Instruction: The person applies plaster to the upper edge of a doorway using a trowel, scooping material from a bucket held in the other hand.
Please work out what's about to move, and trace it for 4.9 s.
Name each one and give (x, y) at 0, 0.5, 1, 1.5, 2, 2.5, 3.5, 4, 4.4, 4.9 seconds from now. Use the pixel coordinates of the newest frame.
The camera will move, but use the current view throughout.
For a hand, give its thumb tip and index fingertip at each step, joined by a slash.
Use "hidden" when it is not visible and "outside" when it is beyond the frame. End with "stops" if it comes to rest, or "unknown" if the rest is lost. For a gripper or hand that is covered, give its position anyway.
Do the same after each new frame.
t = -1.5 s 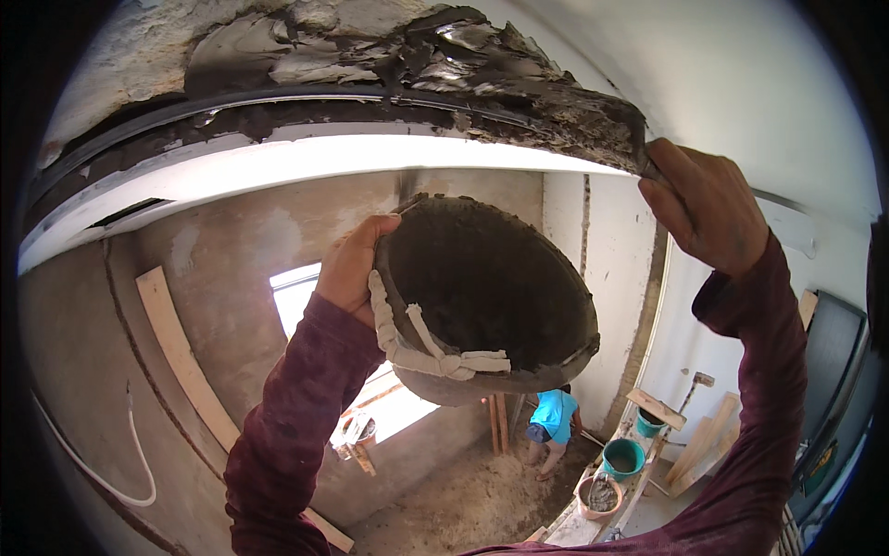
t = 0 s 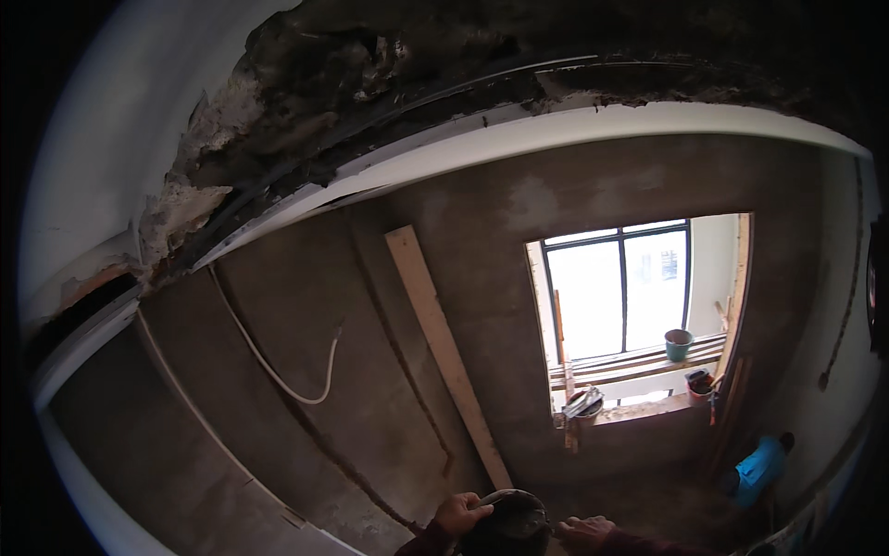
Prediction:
grey plaster bucket with rope handle: (507, 524) (502, 531) (497, 543) (480, 542) (470, 535) (421, 512) (319, 362) (327, 345) (328, 372) (323, 405)
metal trowel with wooden handle: (547, 530) (537, 541) (549, 533) (524, 540) outside (497, 487) (405, 14) (387, 30) (394, 41) outside
left hand: (492, 509)/(482, 512) (483, 520)/(476, 522) (490, 524)/(477, 525) (471, 520)/(454, 533) (437, 516)/(430, 533) (375, 505)/(375, 507) (245, 360)/(229, 308) (208, 314)/(200, 261) (188, 297)/(213, 286) (195, 308)/(214, 301)
right hand: (565, 544)/(563, 533) (556, 554)/(548, 542) (564, 541)/(563, 529) (554, 541)/(545, 532) outside/(531, 549) (550, 512)/(553, 495) (702, 64)/(637, 4) (599, 38)/(590, 32) (691, 65)/(657, 76) unknown

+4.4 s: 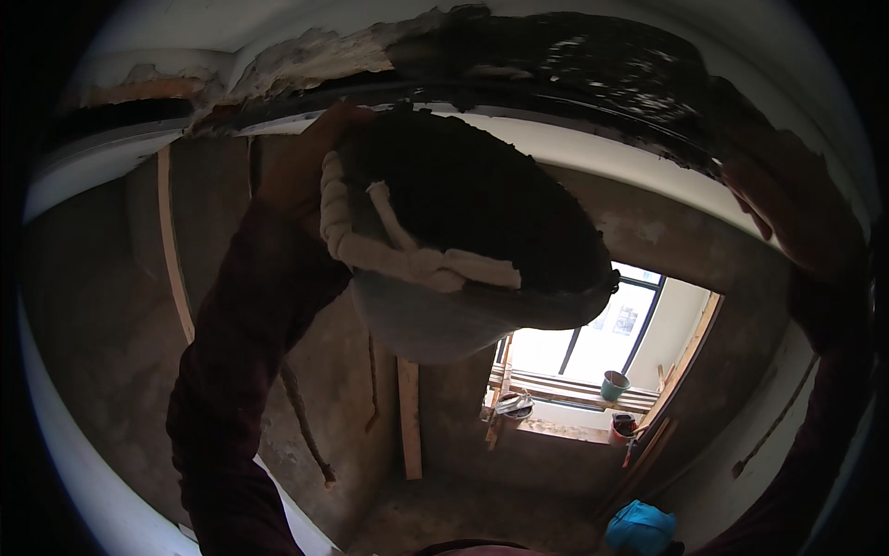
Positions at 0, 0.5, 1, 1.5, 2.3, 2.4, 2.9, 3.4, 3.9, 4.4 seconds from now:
grey plaster bucket with rope handle: (463, 234) (465, 252) (480, 245) (473, 240) (466, 259) (459, 261) (439, 267) (436, 245) (441, 409) (417, 498)
metal trowel with wooden handle: (625, 72) (666, 62) (590, 54) (649, 59) (660, 69) (607, 60) (641, 56) (584, 138) (489, 398) (461, 498)
left hand: (364, 117)/(384, 123) (381, 127)/(407, 131) (374, 132)/(397, 133) (385, 129)/(410, 133) (400, 203)/(397, 162) (395, 208)/(393, 167) (344, 202)/(360, 158) (340, 172)/(352, 134) (405, 360)/(399, 359) (406, 475)/(389, 468)
right hand: (740, 165)/(724, 162) (775, 163)/(773, 161) (695, 120)/(678, 96) (760, 166)/(748, 125) (770, 189)/(766, 139) (719, 169)/(710, 126) (743, 137)/(722, 149) (682, 266)/(671, 218) (548, 418)/(543, 407) (482, 506)/(480, 497)

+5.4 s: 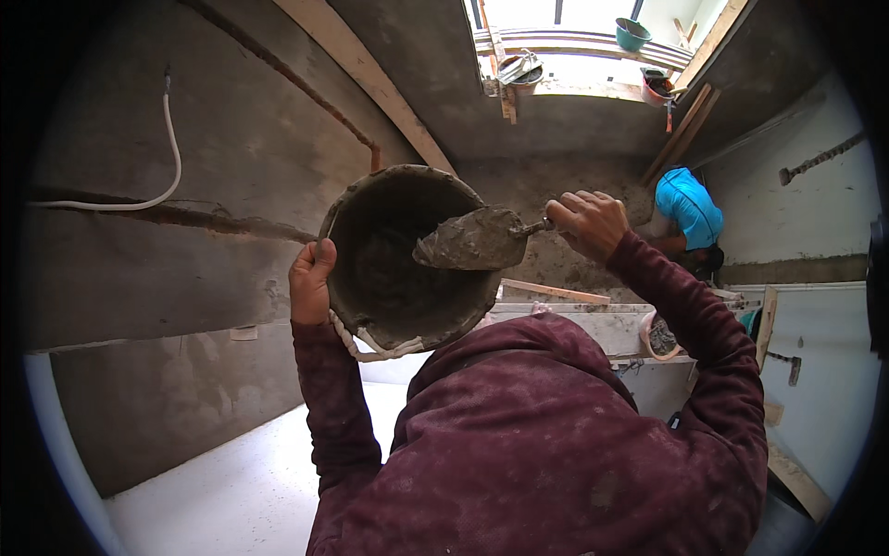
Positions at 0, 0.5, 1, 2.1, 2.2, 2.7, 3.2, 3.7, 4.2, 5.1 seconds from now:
grey plaster bucket with rope handle: (410, 259) (413, 279) (428, 265) (436, 265) (438, 264) (442, 265) (435, 263) (412, 263) (329, 265) hidden
metal trowel with wooden handle: (483, 239) (547, 243) (505, 248) (573, 240) (550, 270) (497, 239) (480, 272) (451, 280) (461, 184) hidden
left hand: (328, 239)/(335, 254) (342, 271)/(349, 275) (362, 263)/(361, 259) (404, 229)/(388, 250) (402, 227)/(387, 250) (414, 226)/(396, 244) (408, 224)/(389, 244) (340, 251)/(349, 276) (255, 290)/(267, 295) unknown
right hand: (557, 221)/(560, 214) (614, 232)/(615, 224) (571, 282)/(574, 272) (633, 246)/(638, 228) (609, 276)/(616, 261) (534, 229)/(536, 217) (537, 264)/(523, 247) (516, 285)/(513, 265) (577, 232)/(572, 197) unknown

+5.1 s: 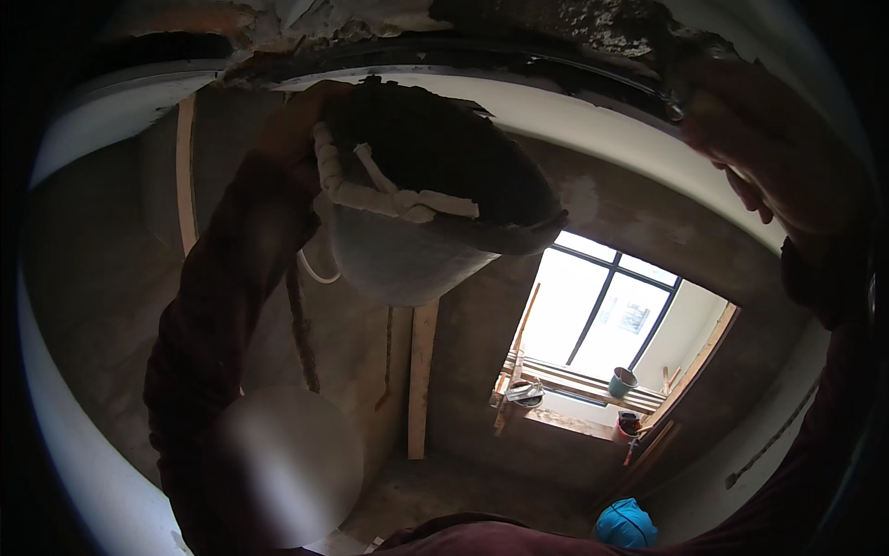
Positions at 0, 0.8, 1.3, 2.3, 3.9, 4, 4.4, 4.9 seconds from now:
grey plaster bucket with rope handle: (431, 188) (467, 175) (462, 176) (464, 166) (474, 457) (475, 460) (483, 464) (491, 461)
metal trowel with wooden handle: (611, 35) (579, 33) (616, 53) (622, 17) (493, 456) (492, 458) (501, 458) (500, 483)
left hand: (345, 108)/(351, 97) (371, 75)/(410, 77) (368, 96)/(393, 77) (366, 63)/(392, 48) (464, 427)/(446, 422) (467, 432)/(449, 425) (474, 436)/(458, 441) (483, 440)/(463, 445)
right hand: (695, 127)/(680, 98) (639, 97)/(652, 115) (688, 124)/(712, 159) (706, 111)/(705, 108) (525, 467)/(510, 454) (523, 470)/(507, 457) (545, 456)/(541, 445) (531, 493)/(520, 476)

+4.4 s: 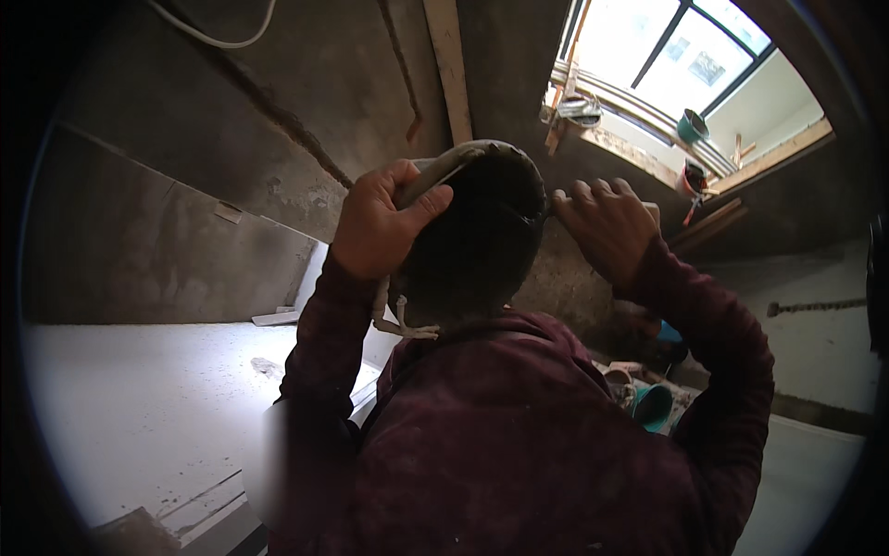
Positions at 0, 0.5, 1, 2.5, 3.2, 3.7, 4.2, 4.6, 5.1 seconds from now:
grey plaster bucket with rope handle: (468, 234) (477, 231) (453, 217) hidden hidden hidden hidden hidden hidden
metal trowel with wooden handle: (511, 213) (515, 247) (451, 250) hidden hidden hidden hidden hidden hidden
left hand: (449, 190)/(430, 197) (461, 196)/(432, 206) (406, 176)/(391, 192) unknown
right hand: (577, 216)/(572, 198) (555, 268)/(543, 239) (522, 279)/(514, 260) unknown

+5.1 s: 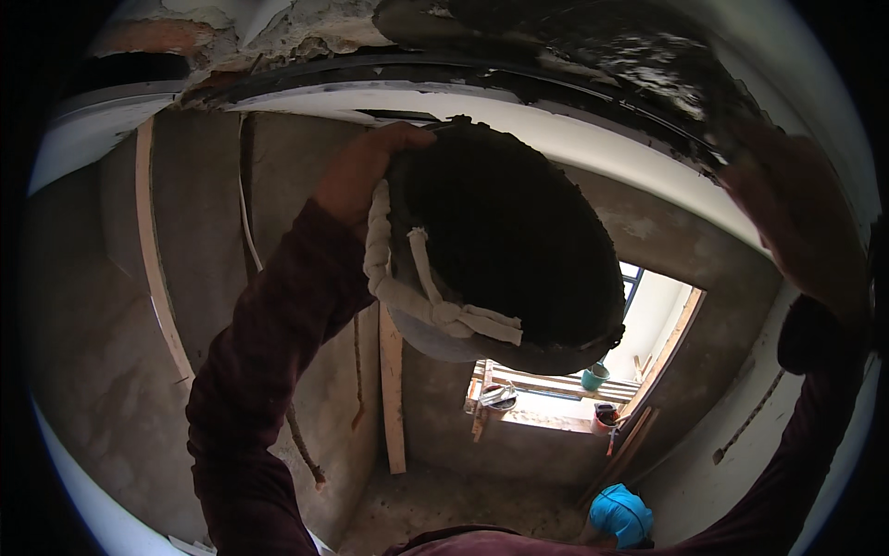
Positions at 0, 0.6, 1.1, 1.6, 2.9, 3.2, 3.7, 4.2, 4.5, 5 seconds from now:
grey plaster bucket with rope handle: (500, 250) (541, 256) (508, 267) (472, 284) (448, 491) (457, 493) (482, 475) (482, 478) (474, 473) (416, 444)
metal trowel with wooden handle: (642, 63) (702, 71) (576, 39) (700, 70) (457, 507) (473, 502) (487, 480) (464, 509) (439, 504) (453, 444)
left hand: (404, 144)/(433, 143) (455, 145)/(474, 150) (420, 173)/(438, 169) (406, 195)/(416, 202) (425, 469)/(409, 483) (436, 468)/(416, 484) (464, 452)/(442, 472) (460, 463)/(444, 474) (446, 460)/(433, 476) (342, 435)/(344, 439)
right hand: (741, 165)/(733, 119) (790, 171)/(783, 148) (666, 133)/(660, 78) (789, 198)/(782, 147) (486, 499)/(486, 494) (505, 491)/(503, 485) (521, 476)/(520, 467) (504, 511)/(497, 501) (489, 511)/(482, 501) (523, 464)/(509, 445)

